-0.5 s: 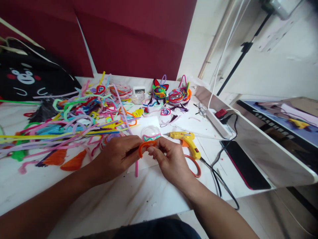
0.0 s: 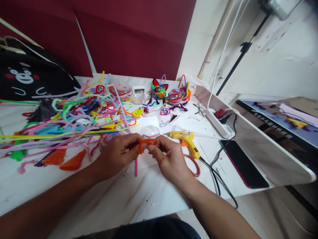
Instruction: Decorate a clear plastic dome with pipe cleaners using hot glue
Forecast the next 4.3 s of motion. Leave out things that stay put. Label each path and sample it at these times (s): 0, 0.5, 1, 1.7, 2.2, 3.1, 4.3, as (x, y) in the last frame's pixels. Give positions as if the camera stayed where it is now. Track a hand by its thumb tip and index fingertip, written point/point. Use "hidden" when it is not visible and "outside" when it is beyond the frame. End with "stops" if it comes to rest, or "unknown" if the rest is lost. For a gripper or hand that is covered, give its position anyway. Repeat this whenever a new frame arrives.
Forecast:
orange pipe cleaner: (147, 141) (147, 140) (146, 145) (146, 143) (143, 148) (146, 142) (147, 142)

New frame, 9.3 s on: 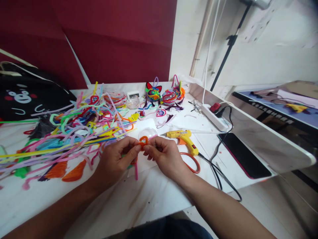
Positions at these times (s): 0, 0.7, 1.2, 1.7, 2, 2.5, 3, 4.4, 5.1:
orange pipe cleaner: (143, 141) (144, 141) (143, 142) (144, 143) (144, 141) (144, 145) (145, 144) (143, 144) (142, 147)
right hand: (143, 147)/(145, 151) (145, 148)/(146, 153) (144, 148)/(145, 152) (146, 148)/(146, 155) (144, 147)/(146, 153) (144, 149)/(145, 155) (144, 147)/(148, 155) (144, 147)/(146, 153) (143, 150)/(143, 158)

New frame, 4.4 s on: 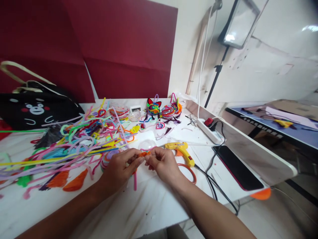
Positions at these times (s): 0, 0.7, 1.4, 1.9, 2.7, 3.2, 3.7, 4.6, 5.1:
right hand: (145, 156)/(147, 162) (144, 160)/(143, 167) (145, 159)/(146, 167) (145, 160)/(142, 167) (145, 158)/(147, 164) (143, 160)/(143, 164) (145, 164)/(146, 170) (146, 160)/(145, 167) (145, 162)/(146, 170)

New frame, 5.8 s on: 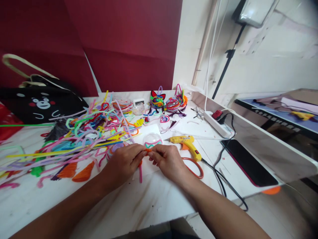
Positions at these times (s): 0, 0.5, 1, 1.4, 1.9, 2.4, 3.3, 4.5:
left hand: (146, 152)/(147, 157) (146, 152)/(147, 157) (146, 150)/(146, 156) (144, 152)/(145, 158) (146, 149)/(146, 157) (145, 151)/(143, 160) (144, 152)/(140, 163) (146, 154)/(140, 165)
right hand: (150, 153)/(148, 161) (150, 155)/(151, 164) (149, 153)/(148, 160) (150, 156)/(148, 163) (149, 151)/(149, 158) (149, 155)/(150, 162) (148, 156)/(148, 159) (147, 161)/(150, 166)

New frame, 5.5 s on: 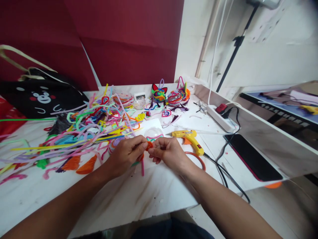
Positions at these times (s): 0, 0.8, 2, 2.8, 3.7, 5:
left hand: (148, 144)/(145, 154) (149, 145)/(152, 137) (149, 143)/(149, 141) (149, 140)/(146, 146) (150, 146)/(151, 136) (152, 143)/(147, 145)
right hand: (144, 151)/(153, 153) (148, 144)/(151, 149) (151, 144)/(151, 150) (151, 139)/(149, 143) (150, 140)/(151, 147) (152, 142)/(150, 149)

